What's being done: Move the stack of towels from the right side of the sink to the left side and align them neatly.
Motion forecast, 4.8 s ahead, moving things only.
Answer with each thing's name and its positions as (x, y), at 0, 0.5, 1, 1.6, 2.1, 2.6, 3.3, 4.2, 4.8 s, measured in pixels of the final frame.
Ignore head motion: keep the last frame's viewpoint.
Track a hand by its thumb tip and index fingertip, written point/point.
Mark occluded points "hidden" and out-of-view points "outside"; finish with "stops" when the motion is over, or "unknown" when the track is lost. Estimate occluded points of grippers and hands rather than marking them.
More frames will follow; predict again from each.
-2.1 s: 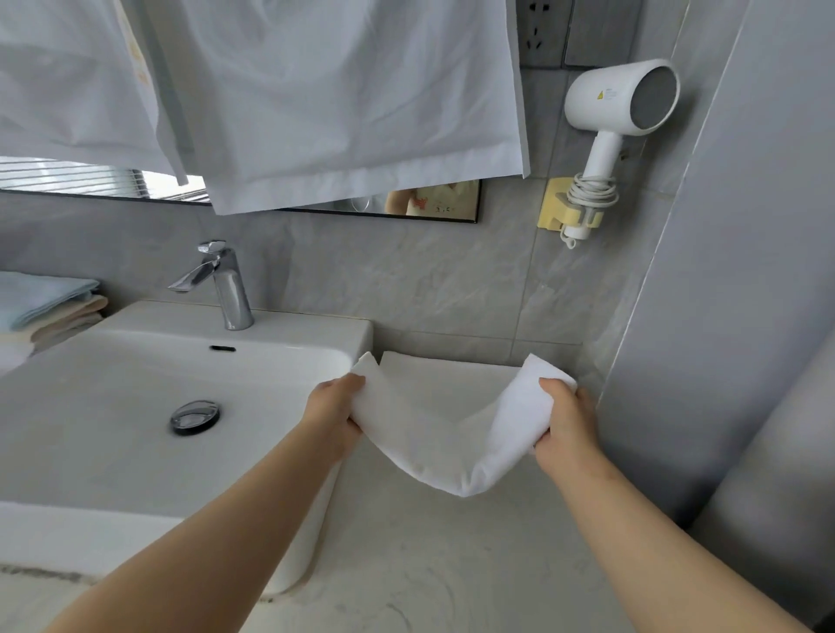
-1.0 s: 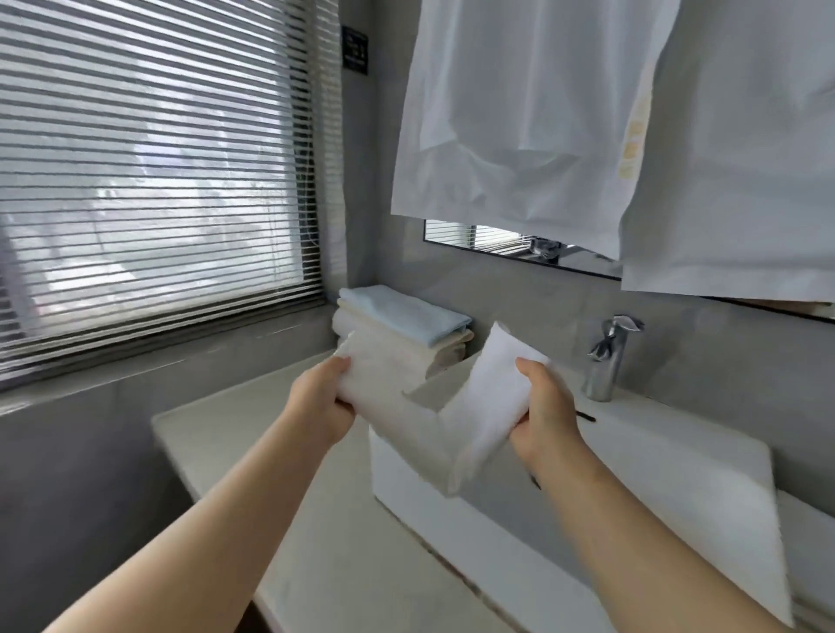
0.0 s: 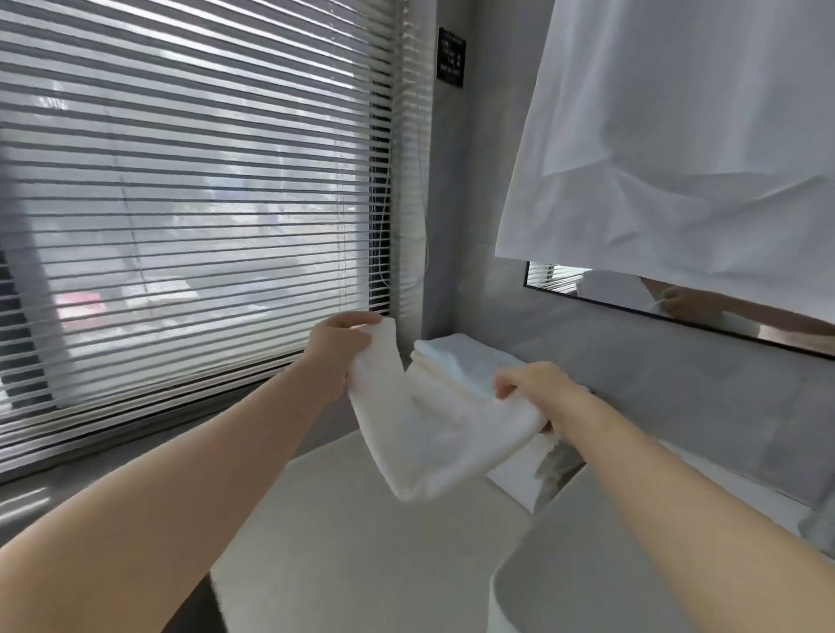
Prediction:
white folded hand towel: (431, 450) (474, 402) (498, 357) (522, 374) (519, 389) (528, 370) stops
left hand: (365, 344)/(382, 320) (399, 303)/(416, 286) (394, 290)/(402, 281) (435, 308)/(446, 303) (435, 336)/(443, 333) (469, 341)/(477, 324) (609, 468)/(631, 445) unknown
right hand: (494, 384)/(504, 395) (539, 354)/(549, 346) (562, 344)/(559, 330) (577, 370)/(574, 354) (567, 402)/(569, 394) (547, 371)/(566, 356) (678, 534)/(706, 504) unknown

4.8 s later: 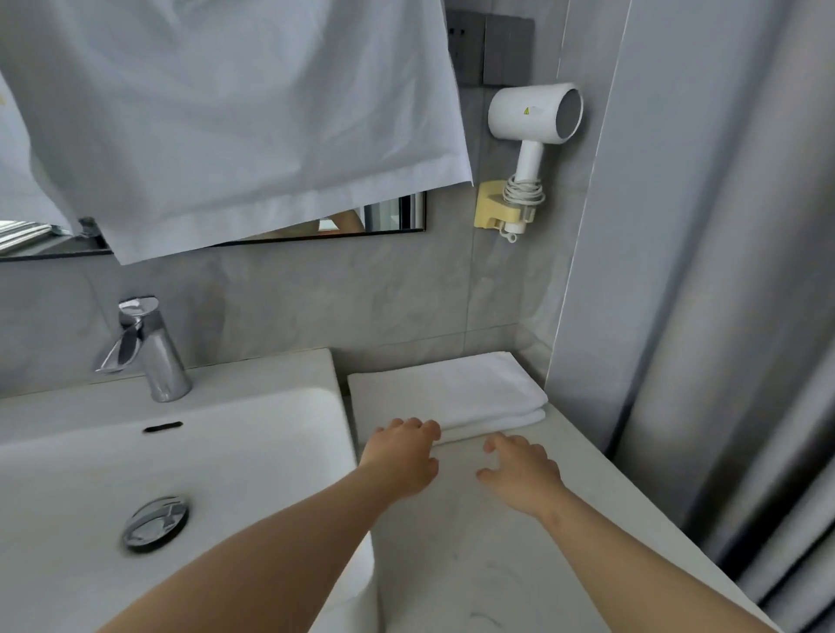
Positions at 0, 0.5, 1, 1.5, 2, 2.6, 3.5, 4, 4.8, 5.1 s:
white folded hand towel: (446, 392) (446, 392) (446, 392) (448, 381) (475, 410) (510, 493) (511, 498) (437, 421) outside outside
left hand: (435, 449)/(437, 422) (442, 426)/(438, 407) (424, 434)/(411, 408) (396, 419)/(401, 406) (410, 432)/(418, 413) (452, 549)/(451, 531) (431, 504)/(425, 481) (366, 410)/(363, 385) outside unknown
right hand: (479, 464)/(481, 440) (519, 434)/(510, 418) (490, 420)/(473, 387) (508, 390)/(482, 383) (545, 410)/(511, 402) (581, 510)/(553, 507) (582, 476)/(560, 453) (498, 400)/(473, 379) (55, 522)/(2, 494) outside

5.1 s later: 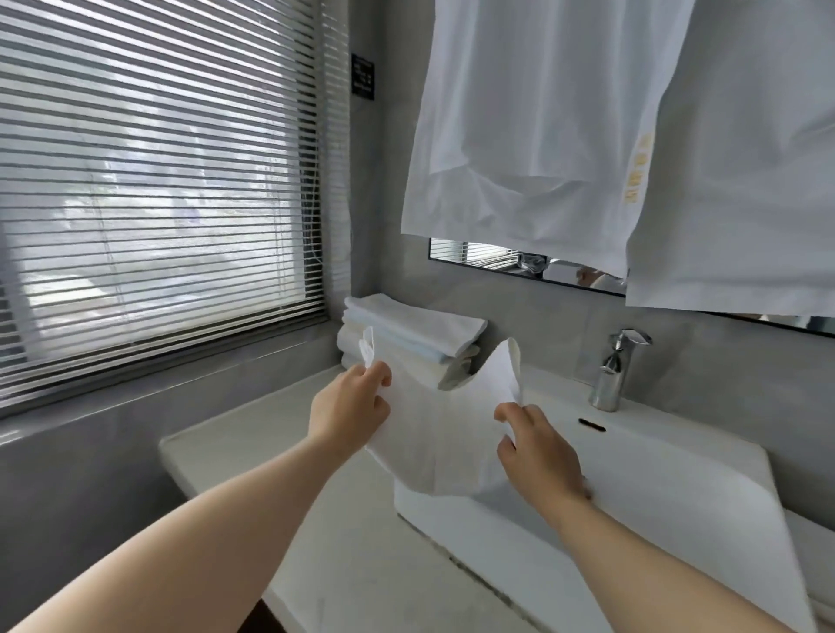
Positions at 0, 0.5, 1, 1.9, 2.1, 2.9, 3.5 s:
white folded hand towel: (441, 437) (404, 405) (436, 357) (423, 326) (426, 336) (409, 324) (409, 324)
left hand: (376, 389)/(383, 374) (336, 362)/(342, 351) (362, 311)/(370, 307) (359, 278)/(367, 272) (361, 291)/(370, 282) (419, 309)/(431, 303) (563, 392)/(580, 386)
right hand: (513, 434)/(497, 408) (466, 388)/(452, 370) (492, 348)/(486, 337) (447, 310)/(447, 304) (450, 319)/(451, 316) (470, 328)/(478, 320) (622, 426)/(636, 410)

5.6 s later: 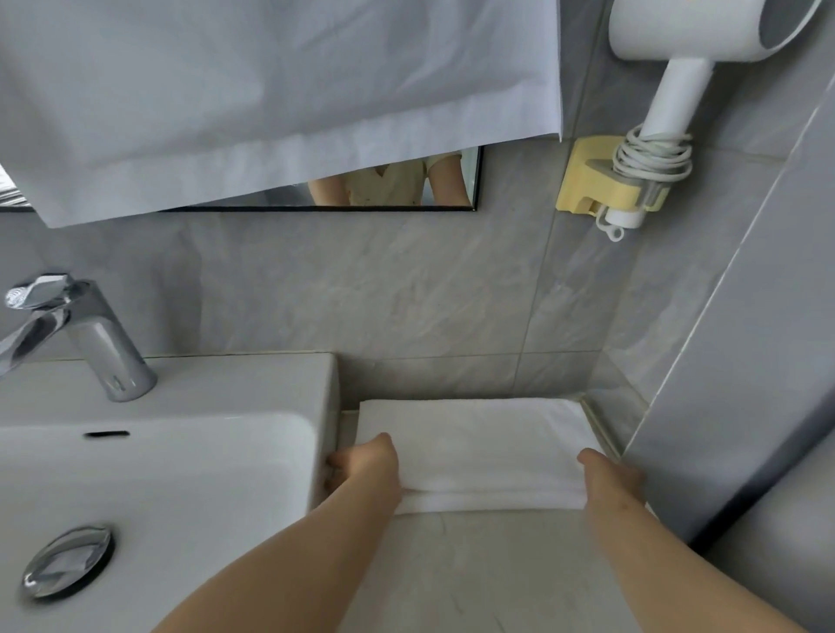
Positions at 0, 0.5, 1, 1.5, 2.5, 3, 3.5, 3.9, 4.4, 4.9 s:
white folded hand towel: (480, 445) (476, 444) (473, 443) (396, 445) outside outside outside outside outside outside

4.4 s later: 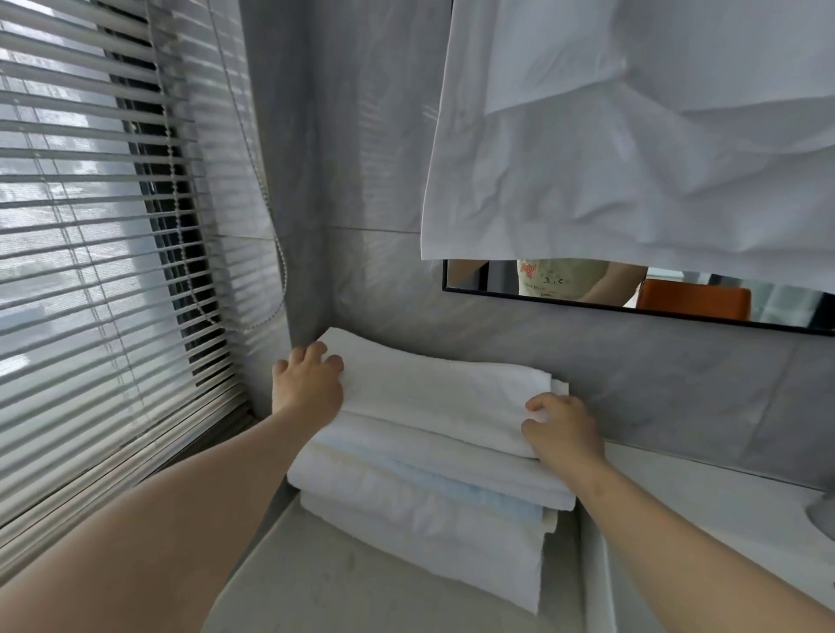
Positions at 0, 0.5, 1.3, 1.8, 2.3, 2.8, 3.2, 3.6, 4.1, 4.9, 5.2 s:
white folded hand towel: (433, 395) (424, 375) stops
left hand: (329, 369)/(340, 352) (460, 421)/(468, 403) outside outside outside outside outside outside outside unknown
right hand: (531, 418)/(525, 402) (612, 451)/(600, 413) outside outside outside outside outside outside outside outside outside

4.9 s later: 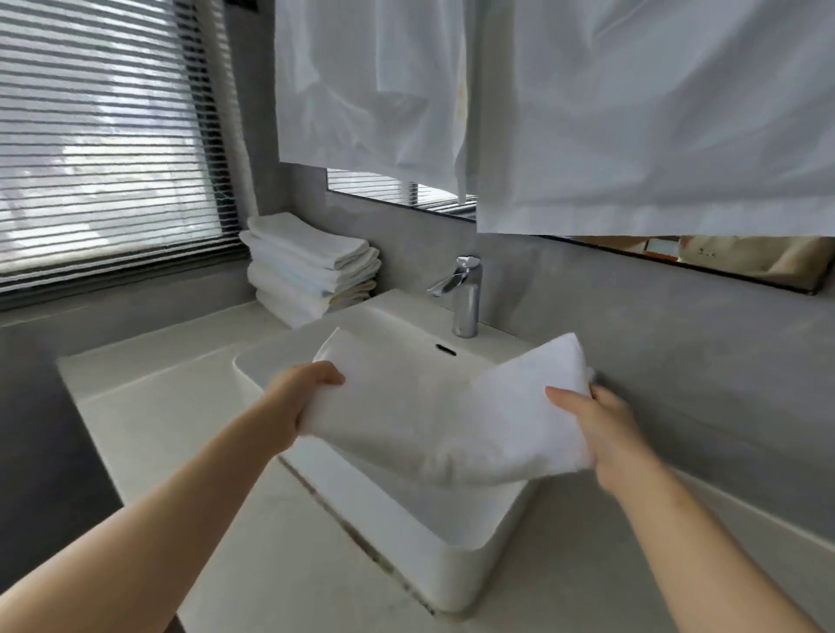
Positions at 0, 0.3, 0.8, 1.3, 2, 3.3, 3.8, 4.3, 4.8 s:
white folded hand towel: (450, 424) (265, 399) (70, 378) (86, 314) (202, 238) (285, 214) (289, 225) (284, 225) (282, 224)
left hand: (342, 379)/(338, 380) (167, 372)/(168, 377) outside (8, 304)/outside (166, 221)/(160, 219) (268, 204)/(267, 206) (265, 215)/(266, 210) (263, 221)/(269, 209) (255, 223)/(255, 213)
right hand: (546, 388)/(550, 382) (373, 358)/(377, 355) (190, 337)/(201, 334) (175, 286)/(175, 287) (266, 233)/(270, 235) (331, 213)/(331, 211) (332, 242)/(332, 243) (329, 245)/(327, 247) (331, 254)/(329, 259)

